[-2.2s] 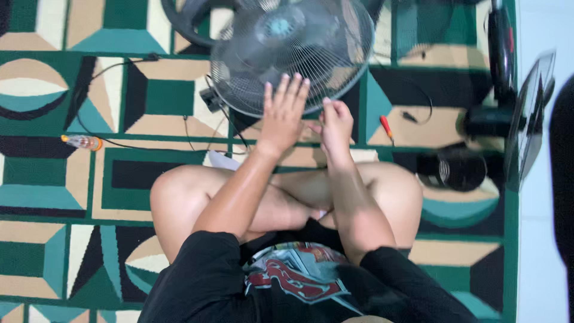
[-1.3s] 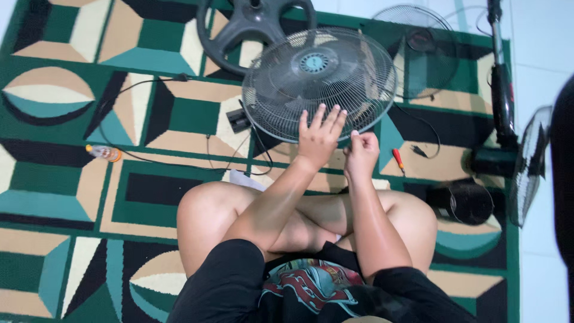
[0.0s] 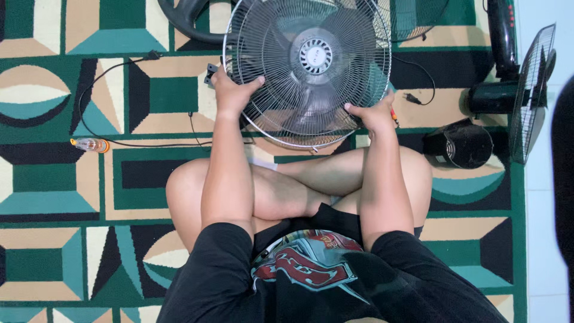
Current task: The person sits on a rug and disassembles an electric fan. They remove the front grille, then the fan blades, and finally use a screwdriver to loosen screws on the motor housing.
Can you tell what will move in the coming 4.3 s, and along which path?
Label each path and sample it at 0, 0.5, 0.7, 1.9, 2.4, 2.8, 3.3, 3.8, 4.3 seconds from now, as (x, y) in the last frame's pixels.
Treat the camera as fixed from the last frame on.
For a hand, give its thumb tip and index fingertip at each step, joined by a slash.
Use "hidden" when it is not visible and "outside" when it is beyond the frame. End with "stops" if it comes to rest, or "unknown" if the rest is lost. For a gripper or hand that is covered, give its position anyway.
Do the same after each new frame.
round wire front fan grille: (314, 57) (292, 94) (299, 93) (308, 84) (309, 71) (338, 46) (354, 5) (319, 36) (316, 47)
left hand: (261, 80)/(227, 63) (255, 92)/(202, 80) (225, 75)/(203, 80) (235, 66)/(202, 61) (199, 60)/(183, 47) (240, 90)/(258, 86) (257, 96)/(282, 81) (194, 29)/(213, 55) (189, 53)/(210, 71)
right hand: (346, 105)/(386, 85) (338, 103)/(386, 87) (348, 105)/(387, 76) (393, 81)/(407, 74) (433, 69)/(436, 38) unknown

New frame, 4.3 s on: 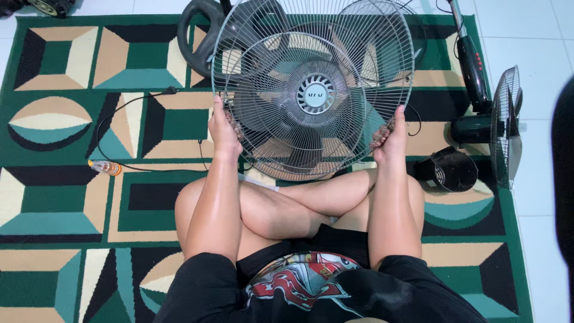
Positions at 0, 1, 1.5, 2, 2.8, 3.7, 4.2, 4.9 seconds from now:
round wire front fan grille: (315, 92) (314, 117) (376, 123) (294, 140) (339, 96) (429, 1) (389, 11) (387, 25)
left hand: (214, 99)/(230, 112) (186, 90)/(227, 81) (217, 140)/(227, 133) (124, 48)/(211, 53) (227, 87)/(231, 92) (251, 148)/(242, 132) (252, 151)/(243, 138) (254, 150)/(243, 138)
right hand: (407, 107)/(395, 133) (420, 98)/(411, 60) (411, 141)/(465, 97) (391, 191)/(370, 191) (403, 148)/(399, 130) (436, 52)/(445, 45) (403, 70)/(406, 67) (405, 78)/(410, 77)

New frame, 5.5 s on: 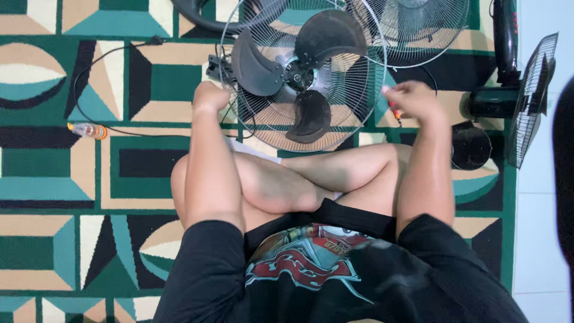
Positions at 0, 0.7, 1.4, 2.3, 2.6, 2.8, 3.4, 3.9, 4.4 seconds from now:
fan head with blades, rear grille and motor: (300, 74) (306, 74) (318, 76) (313, 79) (315, 79) (313, 79) (310, 82) (305, 82) (303, 82)
left hand: (229, 88)/(221, 93) (242, 97)/(237, 100) (248, 84)/(240, 99) (227, 80)/(224, 79) (239, 71)/(238, 89) (240, 79)/(233, 88) (220, 71)/(217, 59) (224, 56)/(210, 62) (228, 89)/(222, 92)
right hand: (386, 91)/(395, 95) (373, 100)/(371, 105) (372, 108)/(369, 115) (368, 112)/(369, 119) (369, 109)/(368, 116) (370, 100)/(376, 106) (383, 82)/(405, 73) (372, 82)/(379, 81) (373, 97)/(373, 98)

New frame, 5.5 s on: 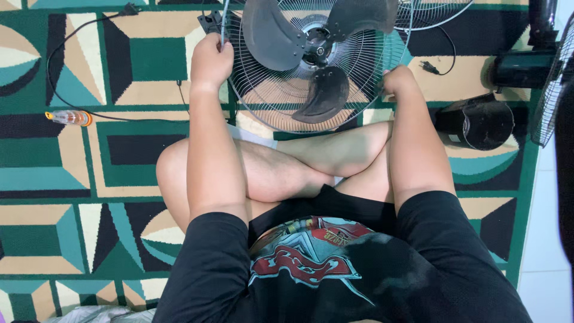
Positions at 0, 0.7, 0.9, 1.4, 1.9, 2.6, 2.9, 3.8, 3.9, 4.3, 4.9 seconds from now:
left hand: (228, 44)/(224, 45) (233, 56)/(226, 64) (229, 50)/(224, 59) (232, 49)/(226, 58) (236, 49)/(229, 55) (235, 49)/(230, 55) (235, 49)/(230, 56) stops
right hand: (383, 72)/(388, 81) (387, 67)/(385, 72) (392, 62)/(391, 66) (389, 56)/(401, 55) (326, 52)/(332, 47) (325, 51)/(325, 48) (325, 52)/(329, 46) (345, 59)/(339, 30) (339, 62)/(344, 25) (346, 57)/(358, 34) (340, 67)/(350, 35)

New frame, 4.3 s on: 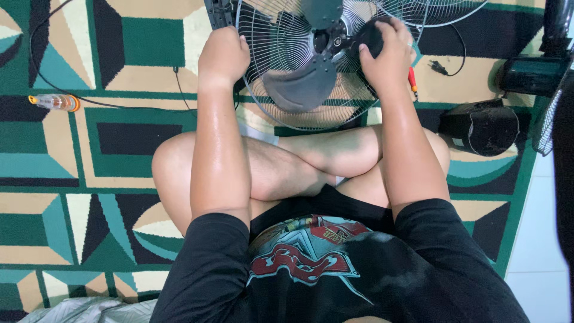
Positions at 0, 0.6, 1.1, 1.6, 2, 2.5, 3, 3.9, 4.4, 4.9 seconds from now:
fan head with blades, rear grille and motor: (332, 39) (333, 41) (333, 38) (315, 67) (317, 68) (315, 65) (305, 72) (307, 70) (304, 63) (309, 89)
left hand: (243, 36)/(238, 43) (243, 37)/(237, 43) (239, 37)/(233, 44) (219, 55)/(213, 72) (219, 66)/(214, 80) (216, 41)/(199, 50) (205, 22)/outside (194, 77)/(194, 87) (212, 57)/(205, 69) (203, 59)/(192, 76)
right hand: (362, 49)/(378, 24) (353, 58)/(368, 24) (403, 55)/(401, 60) (414, 62)/(410, 68) (415, 61)/(411, 70) (419, 49)/(420, 59) (424, 34)/(426, 30) (386, 150)/(378, 108) (381, 122)/(383, 112) (415, 105)/(420, 101)

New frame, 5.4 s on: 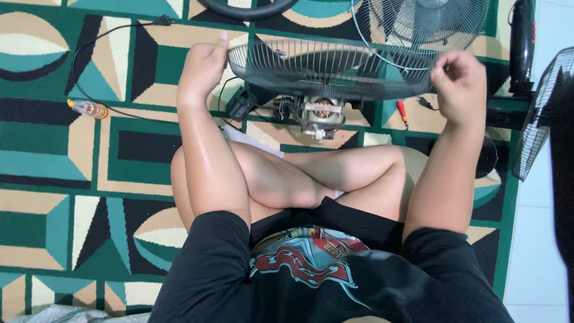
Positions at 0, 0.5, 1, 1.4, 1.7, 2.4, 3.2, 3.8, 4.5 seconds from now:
fan head with blades, rear grille and motor: (323, 85) (328, 55) (329, 57) (323, 68) (320, 70) (319, 70) (317, 74) (316, 70) (317, 69)
red-handled screwdriver: (403, 113) (403, 113) (403, 113) (403, 113) (403, 113) (403, 113) (403, 113) (403, 113) (407, 66)
left hand: (227, 36)/(223, 68) (229, 17)/(233, 22) (224, 8)/(230, 16) (225, 6)/(234, 27) (232, 9)/(237, 35) (255, 44)/(245, 45) (252, 41)/(253, 44) (291, 83)/(281, 58) (294, 88)/(289, 46)
right hand: (431, 69)/(438, 71) (459, 28)/(462, 15) (442, 50)/(428, 36) (425, 45)/(406, 47) (415, 42)/(407, 66) (387, 43)/(382, 58) (379, 56)/(387, 71) (406, 95)/(417, 99) (402, 71)/(407, 61)

